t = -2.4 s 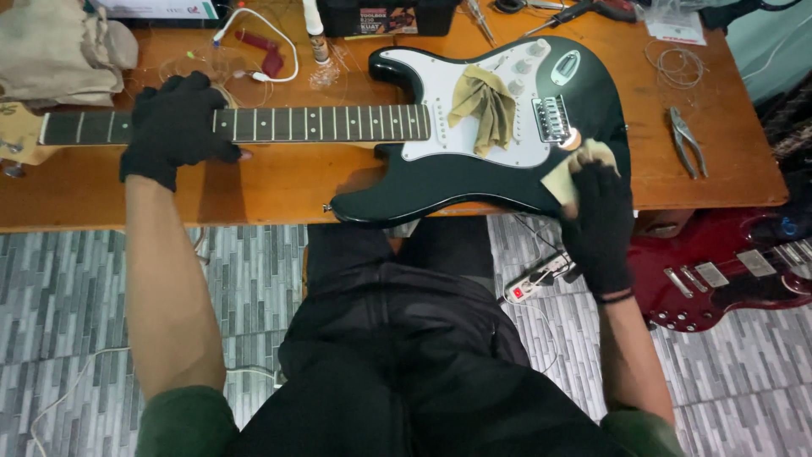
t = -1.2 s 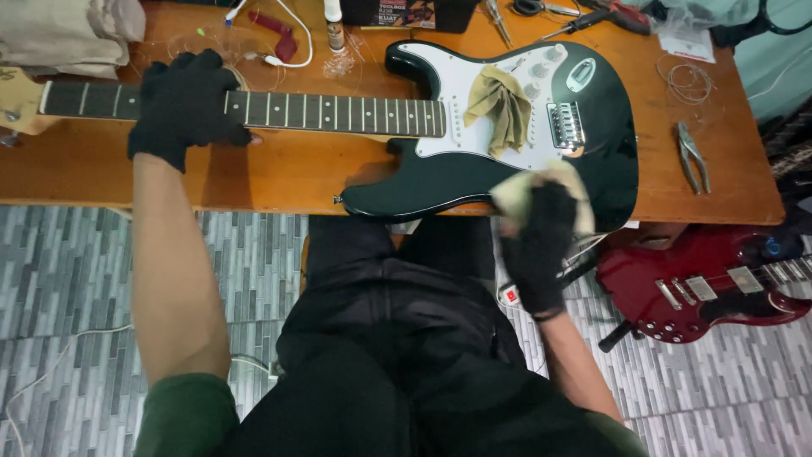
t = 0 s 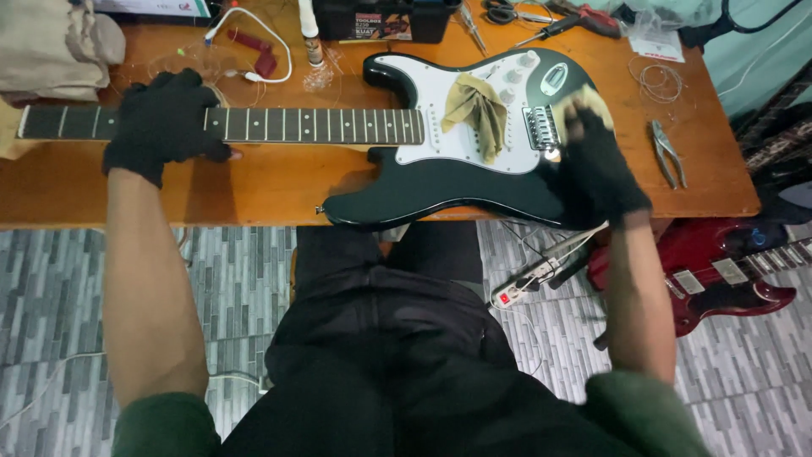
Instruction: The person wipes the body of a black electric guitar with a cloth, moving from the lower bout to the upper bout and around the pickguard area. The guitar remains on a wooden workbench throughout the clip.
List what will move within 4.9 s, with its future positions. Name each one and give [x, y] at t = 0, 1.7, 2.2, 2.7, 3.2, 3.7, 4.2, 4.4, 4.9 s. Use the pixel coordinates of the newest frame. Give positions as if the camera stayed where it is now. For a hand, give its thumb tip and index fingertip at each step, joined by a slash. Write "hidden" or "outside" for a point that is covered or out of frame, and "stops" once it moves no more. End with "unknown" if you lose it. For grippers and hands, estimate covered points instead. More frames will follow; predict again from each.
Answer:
pale yellow cloth: [586, 112] [578, 114] [562, 82] [560, 75] [563, 85] [570, 93] [557, 96] [554, 75] [546, 73]
right hand: [569, 109]/[576, 98] [579, 142]/[575, 110] [557, 99]/[555, 70] [576, 72]/[570, 55] [569, 93]/[568, 74] [578, 81]/[571, 79] [572, 122]/[546, 91] [556, 105]/[562, 56] [548, 101]/[536, 76]

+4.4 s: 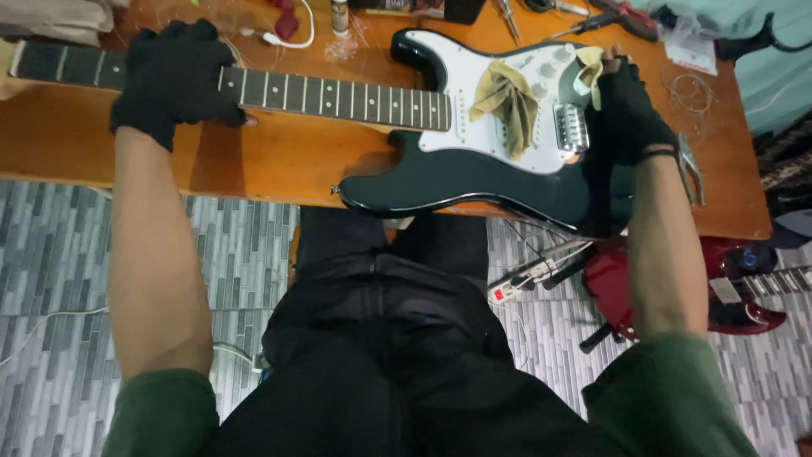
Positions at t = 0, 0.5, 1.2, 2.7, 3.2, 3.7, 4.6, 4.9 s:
pale yellow cloth: [590, 71] [585, 68] [588, 61] [581, 89] [575, 83] [581, 72] [595, 76] [588, 75]
right hand: [587, 103]/[602, 52] [583, 98]/[573, 70] [568, 83]/[588, 29] [576, 101]/[595, 48] [596, 72]/[597, 3] [572, 74]/[627, 4] [596, 55]/[651, 20] [586, 58]/[640, 16]

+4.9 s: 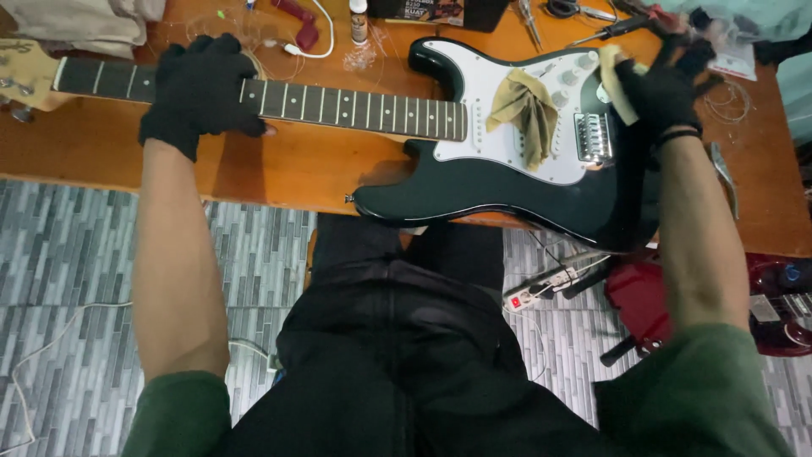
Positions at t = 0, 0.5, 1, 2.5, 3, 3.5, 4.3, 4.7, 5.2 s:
pale yellow cloth: [617, 80] [607, 84] [637, 106] [608, 72] [465, 30] [452, 41] [451, 44] [526, 81] [630, 132]
right hand: [616, 62]/[675, 18] [603, 73]/[648, 17] [633, 90]/[687, 48] [573, 24]/[579, 33] [461, 37]/[478, 46] [450, 60]/[454, 58] [413, 88]/[402, 69] [454, 109]/[444, 100] [638, 85]/[627, 79]

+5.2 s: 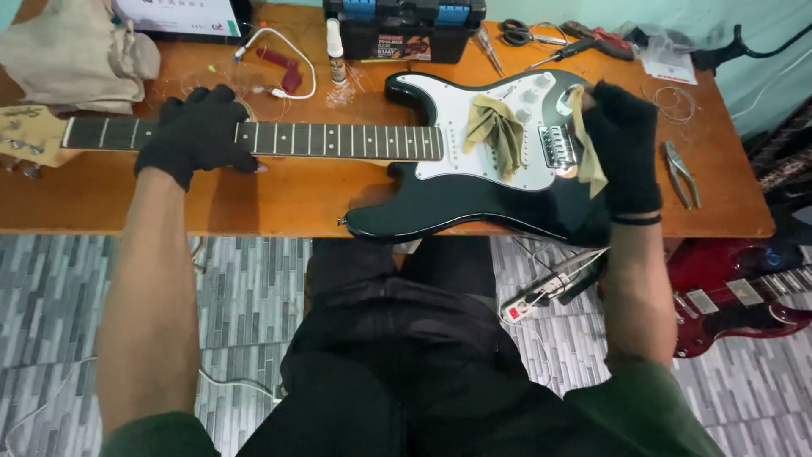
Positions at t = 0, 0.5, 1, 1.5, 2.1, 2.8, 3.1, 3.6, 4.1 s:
pale yellow cloth: [585, 140] [569, 154] [591, 154] [591, 155] [477, 113] stops
metal pliers: [680, 174] [680, 174] [680, 174] [680, 174] [680, 174] [664, 128] [665, 112] [675, 116] [675, 116]
left hand: [260, 174]/[241, 131] [256, 174]/[235, 135] [252, 172]/[232, 131] [243, 168]/[232, 132] [242, 167]/[231, 134] [236, 171]/[228, 131] [234, 170]/[225, 132] [241, 170]/[235, 132] [244, 167]/[235, 127]
right hand: [583, 100]/[573, 96] [565, 129]/[595, 97] [515, 152]/[531, 133] [614, 150]/[619, 151] [595, 116]/[588, 108] [662, 137]/[669, 133] [695, 114]/[704, 110] [605, 156]/[613, 145] [611, 115]/[617, 151]

